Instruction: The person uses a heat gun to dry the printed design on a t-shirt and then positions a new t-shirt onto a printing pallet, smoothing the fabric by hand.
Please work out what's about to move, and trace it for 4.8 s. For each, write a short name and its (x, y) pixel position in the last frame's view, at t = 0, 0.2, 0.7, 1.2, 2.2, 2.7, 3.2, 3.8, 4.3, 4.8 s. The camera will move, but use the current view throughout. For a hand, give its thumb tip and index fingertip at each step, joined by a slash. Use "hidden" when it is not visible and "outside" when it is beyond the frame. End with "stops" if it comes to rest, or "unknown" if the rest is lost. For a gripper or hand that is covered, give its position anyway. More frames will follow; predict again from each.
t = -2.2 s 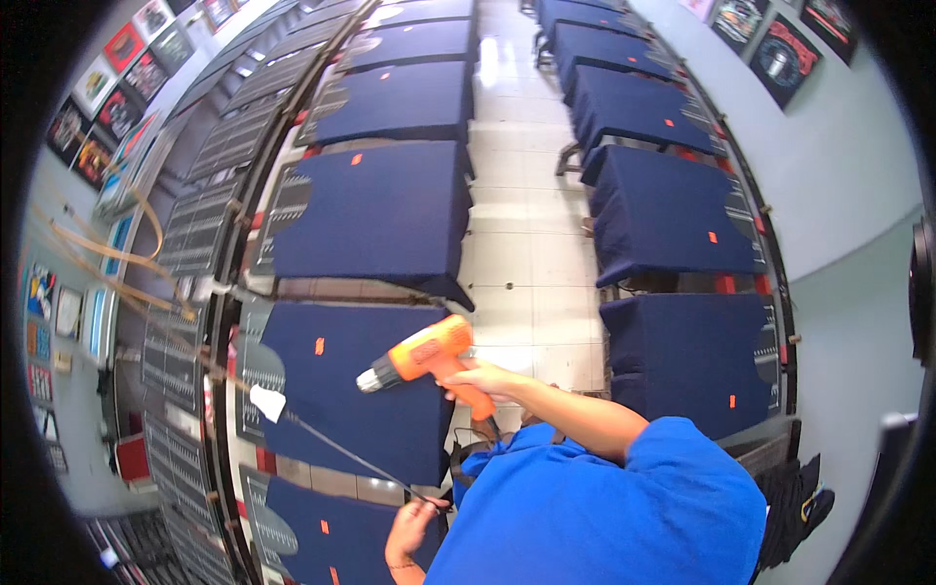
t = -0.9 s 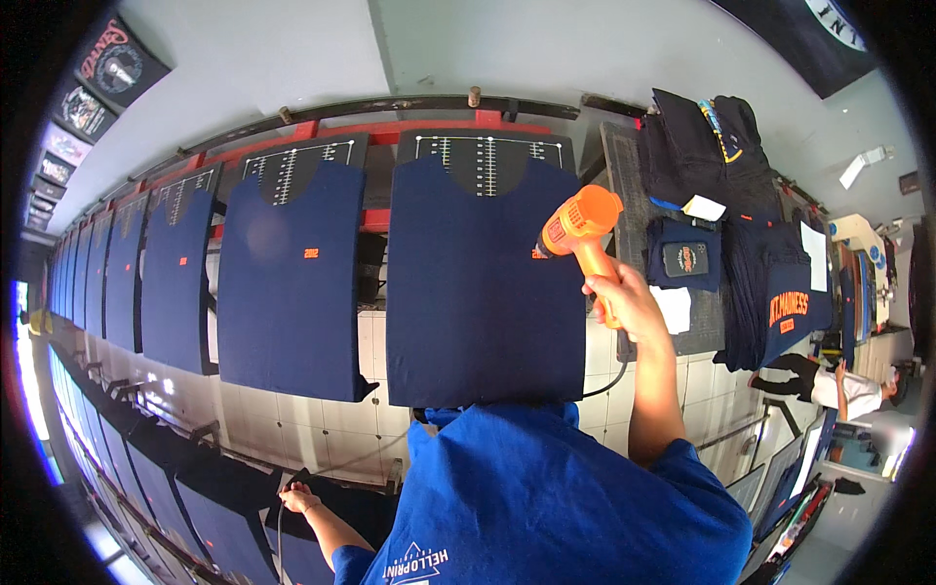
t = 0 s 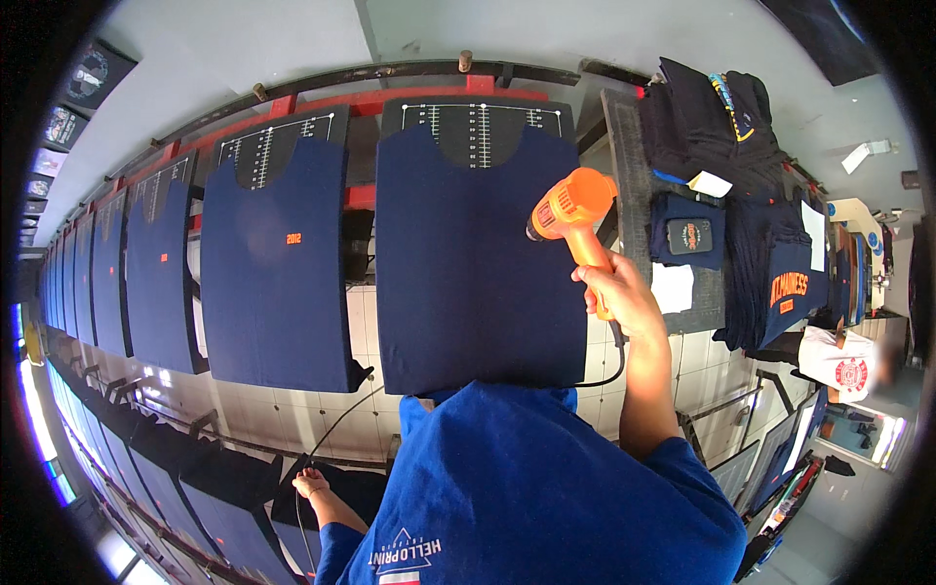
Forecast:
orange heat gun: (575, 215) (572, 215) (573, 215) (573, 215) (592, 218) (576, 227) (254, 243) (260, 224) stops
black power cord: (322, 442) (333, 453) (328, 442) (335, 448) (337, 454) (247, 427) (186, 404) (249, 439) (239, 433) (240, 434)
left hand: (295, 473)/(297, 468) (299, 477)/(301, 474) (305, 474)/(307, 475) (309, 476)/(309, 474) (303, 479)/(309, 475) (208, 457)/(217, 448) (149, 431)/(154, 424) (216, 468)/(217, 462) stops
right hand: (578, 272)/(576, 265) (580, 271)/(577, 263) (576, 273)/(575, 264) (579, 275)/(577, 266) (596, 276)/(592, 269) (571, 275)/(572, 267) (258, 298)/(270, 295) (261, 276)/(276, 273) (266, 284)/(278, 276) (257, 283)/(271, 276)

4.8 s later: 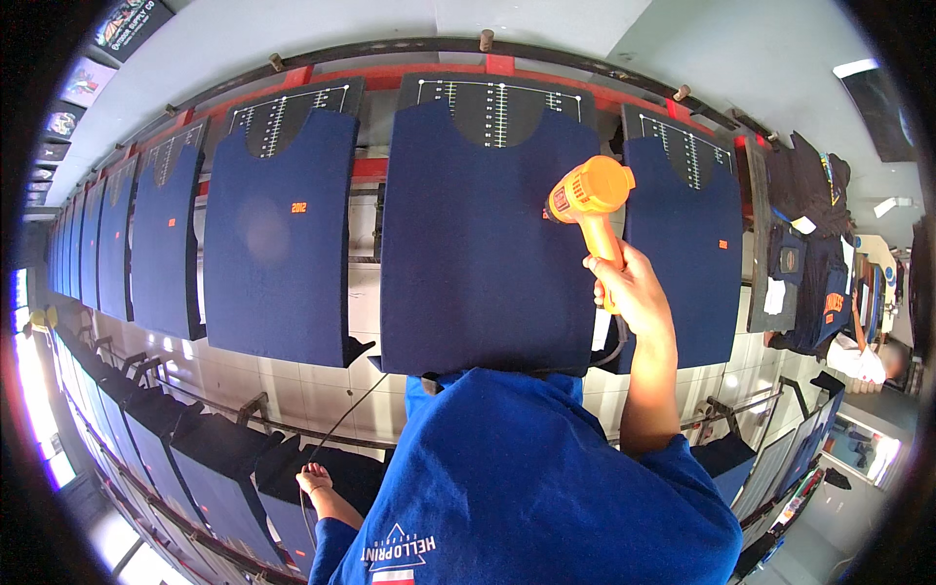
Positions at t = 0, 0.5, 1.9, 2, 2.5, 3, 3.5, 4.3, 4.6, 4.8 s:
orange heat gun: (592, 200) (604, 205) (239, 176) (252, 171) (268, 189) (265, 189) (272, 188) (269, 192) (172, 237) (130, 246)
black power cord: (333, 427) (333, 424) (217, 399) (235, 401) (248, 407) (246, 406) (246, 420) (197, 412) (156, 391) (142, 383)
left hand: (300, 468)/(304, 463) (296, 463)/(299, 457) (201, 442)/(205, 434) (213, 448)/(217, 441) (217, 453)/(219, 448) (221, 453)/(220, 451) (215, 454)/(219, 450) (157, 439)/(170, 440) (117, 426)/(129, 427) (106, 406)/(116, 406)
right hand: (590, 259)/(591, 254) (606, 261)/(606, 256) (242, 224)/(260, 215) (254, 225)/(270, 217) (266, 243)/(278, 236) (262, 243)/(276, 234) (268, 243)/(282, 236) (260, 245)/(277, 237) (168, 282)/(180, 272) (128, 281)/(138, 276)

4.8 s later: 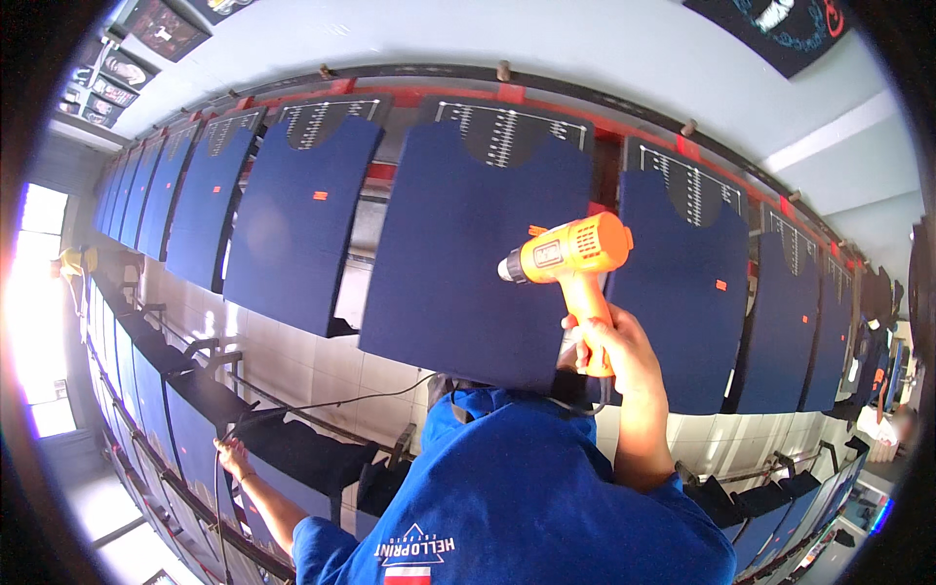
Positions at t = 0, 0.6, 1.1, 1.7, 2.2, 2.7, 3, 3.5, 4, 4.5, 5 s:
orange heat gun: (575, 260) (562, 203) (554, 210) (551, 209) (567, 214) (554, 214) (353, 218) (283, 170) (287, 175) (283, 176) (293, 176)
black power cord: (285, 411) (333, 426) (333, 421) (334, 428) (335, 434) (295, 413) (239, 390) (215, 355) (249, 384) (244, 383) (240, 389)
left hand: (212, 436)/(230, 438) (282, 456)/(296, 454) (282, 457)/(291, 455) (284, 460)/(294, 459) (284, 468)/(299, 467) (233, 447)/(244, 444) (172, 413)/(181, 410) (171, 397)/(179, 392) (199, 421)/(202, 414) (201, 422)/(204, 416) (195, 426)/(203, 422)
right hand: (589, 321)/(578, 311) (557, 258)/(561, 258) (545, 263)/(551, 262) (548, 263)/(553, 261) (567, 270)/(569, 267) (539, 264)/(546, 262) (349, 262)/(359, 263) (275, 206)/(290, 206) (276, 216)/(291, 215) (273, 214)/(287, 212) (283, 217)/(297, 216)

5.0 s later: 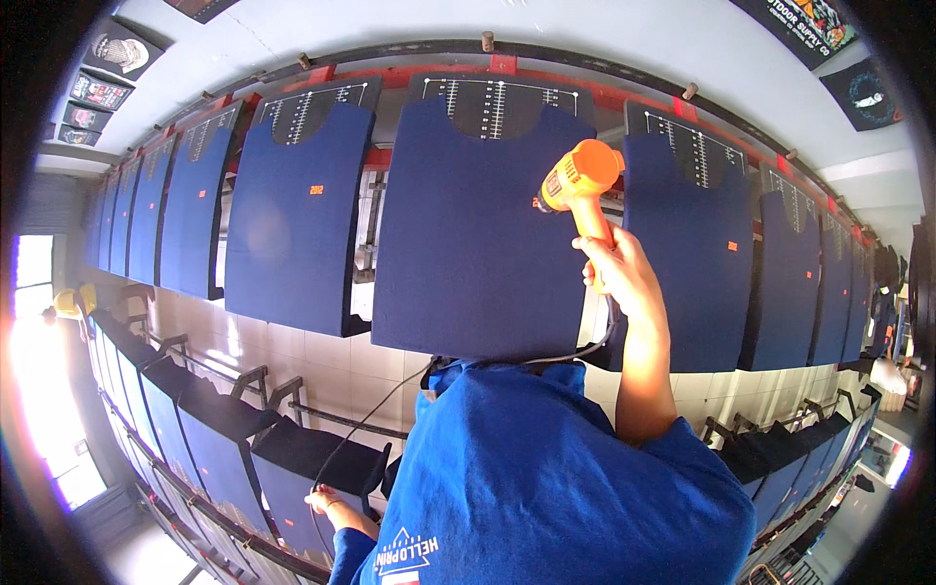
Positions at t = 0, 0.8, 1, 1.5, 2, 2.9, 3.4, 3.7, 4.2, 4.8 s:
orange heat gun: (581, 186) (516, 178) (385, 183) (192, 186) (199, 186) (203, 186) (213, 187) (210, 195) (211, 195) (180, 418)
black power cord: (351, 433) (282, 404) (248, 403) (208, 376) (249, 416) (252, 411) (249, 404) (278, 415) (320, 440) (287, 480)
left hand: (303, 494)/(312, 485) (218, 458)/(227, 452) (172, 450)/(177, 443) (171, 430)/(178, 424) (224, 469)/(225, 459) (228, 465)/(230, 457) (225, 464)/(228, 454) (258, 475)/(263, 465) (303, 501)/(310, 492) (283, 510)/(285, 498)
right hand: (581, 241)/(582, 236) (555, 236)/(559, 233) (464, 237)/(475, 233) (270, 203)/(285, 200) (273, 217)/(287, 214) (276, 214)/(291, 212) (290, 213)/(306, 208) (291, 212)/(304, 207) (291, 203)/(302, 198) (228, 421)/(233, 424)

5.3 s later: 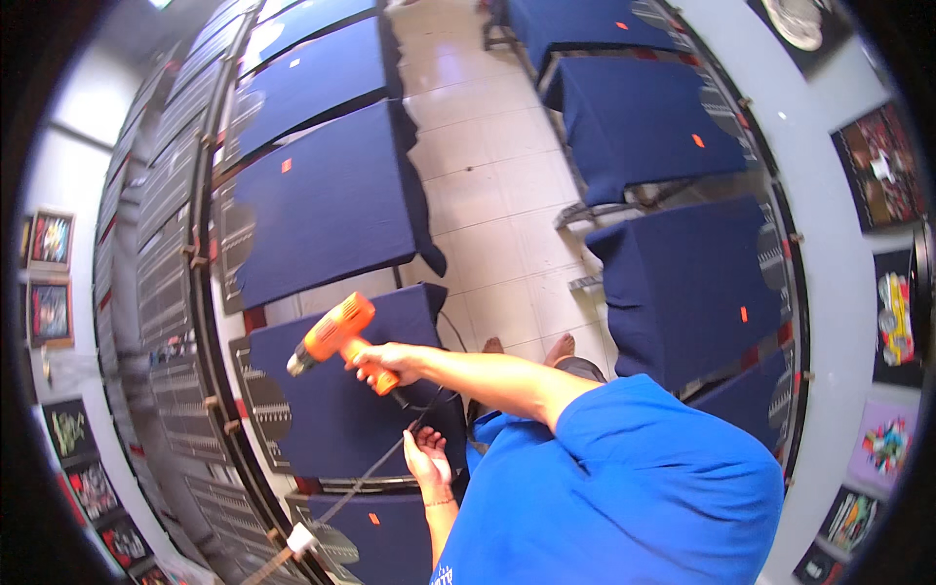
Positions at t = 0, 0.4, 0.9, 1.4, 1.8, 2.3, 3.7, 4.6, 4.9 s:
orange heat gun: (339, 335) (349, 351) (428, 353) hidden hidden hidden hidden hidden hidden
black power cord: (398, 443) (407, 447) (551, 392) hidden hidden hidden hidden hidden hidden
left hand: (405, 432)/(418, 423) (476, 451)/(476, 461) (579, 288)/(569, 295) (683, 438)/(684, 436) (681, 538)/(681, 536) outside outside outside outside
right hand: (355, 363)/(350, 367) (369, 382)/(383, 382) (725, 375)/(730, 369) (578, 525)/(573, 524) (572, 566)/(567, 560) outside outside outside outside

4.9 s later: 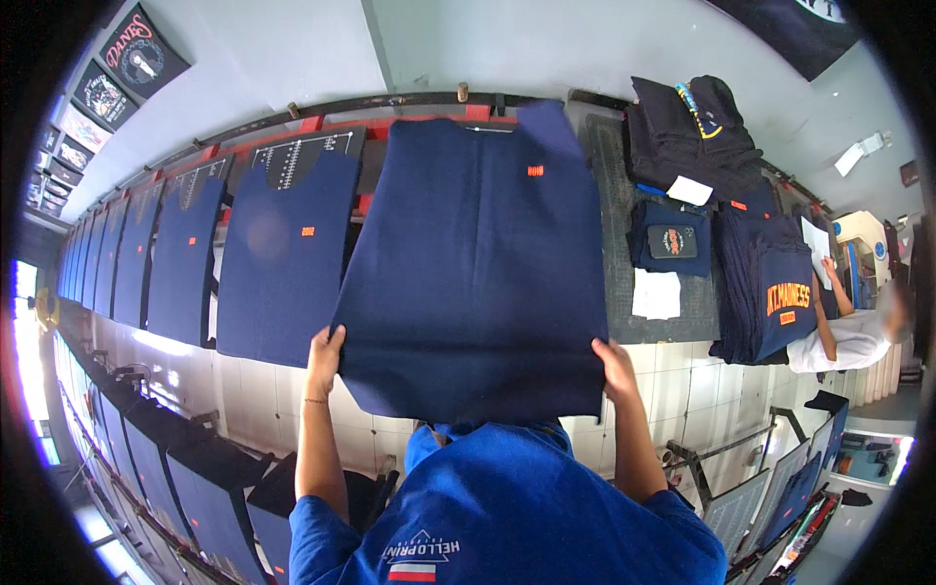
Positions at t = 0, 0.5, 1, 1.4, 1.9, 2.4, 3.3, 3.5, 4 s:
navy t-shirt panel with orange 2012 print: (475, 271) (472, 291) (469, 272) (470, 264) (470, 256) (468, 250) (469, 274) (468, 273) (465, 256)
left hand: (342, 327)/(349, 331) (361, 408)/(364, 413) (421, 222)/(422, 212) (432, 161)/(430, 155) (431, 148)/(423, 146) (434, 149)/(423, 148) (357, 326)/(376, 331) (361, 325)/(377, 331) (368, 261)/(375, 268)
right hand: (597, 341)/(587, 339) (579, 422)/(578, 425) (539, 222)/(544, 199) (537, 169)/(541, 164) (537, 152)/(543, 151) (512, 162)/(522, 143) (577, 358)/(557, 361) (576, 362)/(559, 364) (469, 310)/(470, 270)

